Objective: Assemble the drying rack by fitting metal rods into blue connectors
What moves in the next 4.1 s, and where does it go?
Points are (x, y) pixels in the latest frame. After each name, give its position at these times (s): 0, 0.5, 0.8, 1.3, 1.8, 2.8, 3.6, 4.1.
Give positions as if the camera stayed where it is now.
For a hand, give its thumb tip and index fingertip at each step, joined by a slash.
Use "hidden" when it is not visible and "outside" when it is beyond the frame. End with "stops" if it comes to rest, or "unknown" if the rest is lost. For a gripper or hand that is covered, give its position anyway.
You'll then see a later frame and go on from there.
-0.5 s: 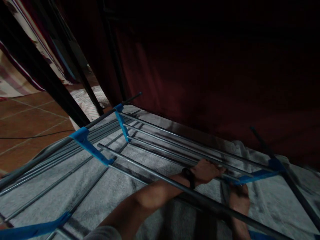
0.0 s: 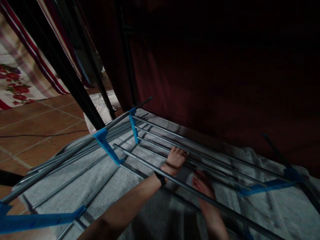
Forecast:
left hand: (186, 155)/(188, 157) (149, 152)/(149, 145) (139, 139)/(138, 134) (140, 138)/(141, 135) (140, 139)/(141, 135) (141, 138)/(141, 135) (141, 139)/(142, 135) (143, 138)/(143, 136)
right hand: (200, 180)/(199, 175) (192, 163)/(190, 160) (192, 162)/(191, 159) (194, 164)/(193, 160) (195, 163)/(194, 160) (195, 163)/(195, 161) stops

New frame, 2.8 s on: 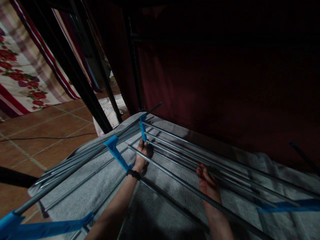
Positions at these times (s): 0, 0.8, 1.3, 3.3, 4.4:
right hand: (204, 170)/(203, 167) (204, 172)/(204, 168) (205, 172)/(205, 168) (186, 170)/(179, 163) (186, 171)/(179, 164)

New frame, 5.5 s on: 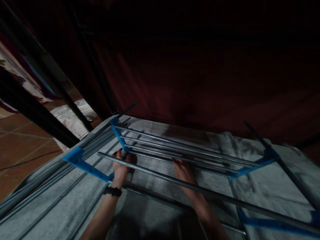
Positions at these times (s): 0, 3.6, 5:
metal drying rack with blue connectors: (162, 177) (184, 171) (184, 171)
left hand: (128, 156)/(124, 151) (247, 154)/(252, 153) (245, 153)/(248, 155)
right hand: (177, 171)/(170, 160) (250, 156)/(247, 149) (249, 156)/(246, 149)

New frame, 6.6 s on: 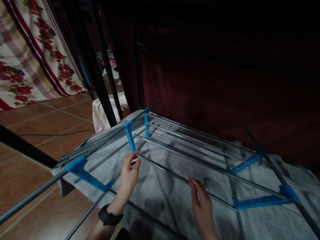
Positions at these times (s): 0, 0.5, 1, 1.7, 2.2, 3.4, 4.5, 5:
metal drying rack with blue connectors: (180, 163) (174, 162) (173, 158) (172, 158) (173, 159) (184, 158) (190, 158) (188, 158)
left hand: (140, 158)/(139, 153) (135, 135)/(132, 130) (134, 134)/(133, 130) (133, 132)/(135, 133) (135, 133)/(137, 133) (139, 146)/(134, 134) (192, 159)/(201, 155) (198, 160)/(204, 157)
right hand: (192, 189)/(188, 180) (167, 154)/(161, 144) (157, 143)/(151, 140) (151, 142)/(150, 139) (154, 143)/(152, 142) (188, 153)/(181, 146) (301, 171)/(287, 171) (291, 183)/(274, 178)

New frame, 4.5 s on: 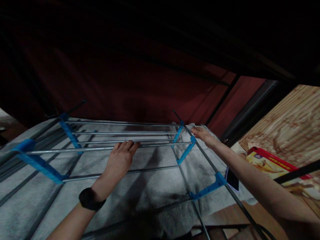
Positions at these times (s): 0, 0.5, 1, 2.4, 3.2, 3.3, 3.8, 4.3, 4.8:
metal drying rack with blue connectors: (133, 152) (132, 153) (132, 152) (130, 153) (129, 154) (129, 154) (129, 155) (127, 160) (125, 162)
left hand: (130, 151)/(139, 144) (136, 150)/(141, 145) (141, 151)/(148, 146) (141, 150)/(148, 145) (140, 150)/(147, 145) (140, 150)/(147, 145) (140, 151)/(148, 145) (132, 180)/(142, 171) (117, 185)/(124, 177)
right hand: (190, 128)/(187, 131) (189, 136)/(185, 138) (188, 138)/(184, 139) (187, 138)/(183, 140) (186, 137)/(182, 140) (186, 137)/(182, 140) (186, 138)/(182, 140) (185, 132)/(185, 128) (115, 190)/(114, 197)

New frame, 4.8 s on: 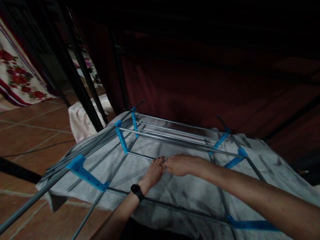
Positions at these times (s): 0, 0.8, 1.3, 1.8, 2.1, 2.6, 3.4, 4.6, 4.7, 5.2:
metal drying rack with blue connectors: (170, 152) (169, 149) (172, 145) (171, 145) (172, 144) (172, 145) (174, 146) (176, 149) (177, 148) (169, 148)
left hand: (163, 168)/(167, 164) (127, 144)/(125, 146) (135, 140)/(133, 143) (139, 146)/(134, 143) (186, 163)/(190, 160) (211, 168)/(215, 168) (212, 165)/(219, 167) (193, 162)/(197, 157) (175, 157)/(178, 154) (131, 138)/(126, 130)
right hand: (168, 171)/(167, 176) (221, 172)/(224, 170) (224, 161)/(225, 162) (223, 167)/(222, 163) (221, 173)/(220, 166) (221, 172)/(220, 166) (220, 170)/(219, 164) (218, 174)/(221, 167) (211, 173)/(212, 166) (173, 146)/(173, 141)

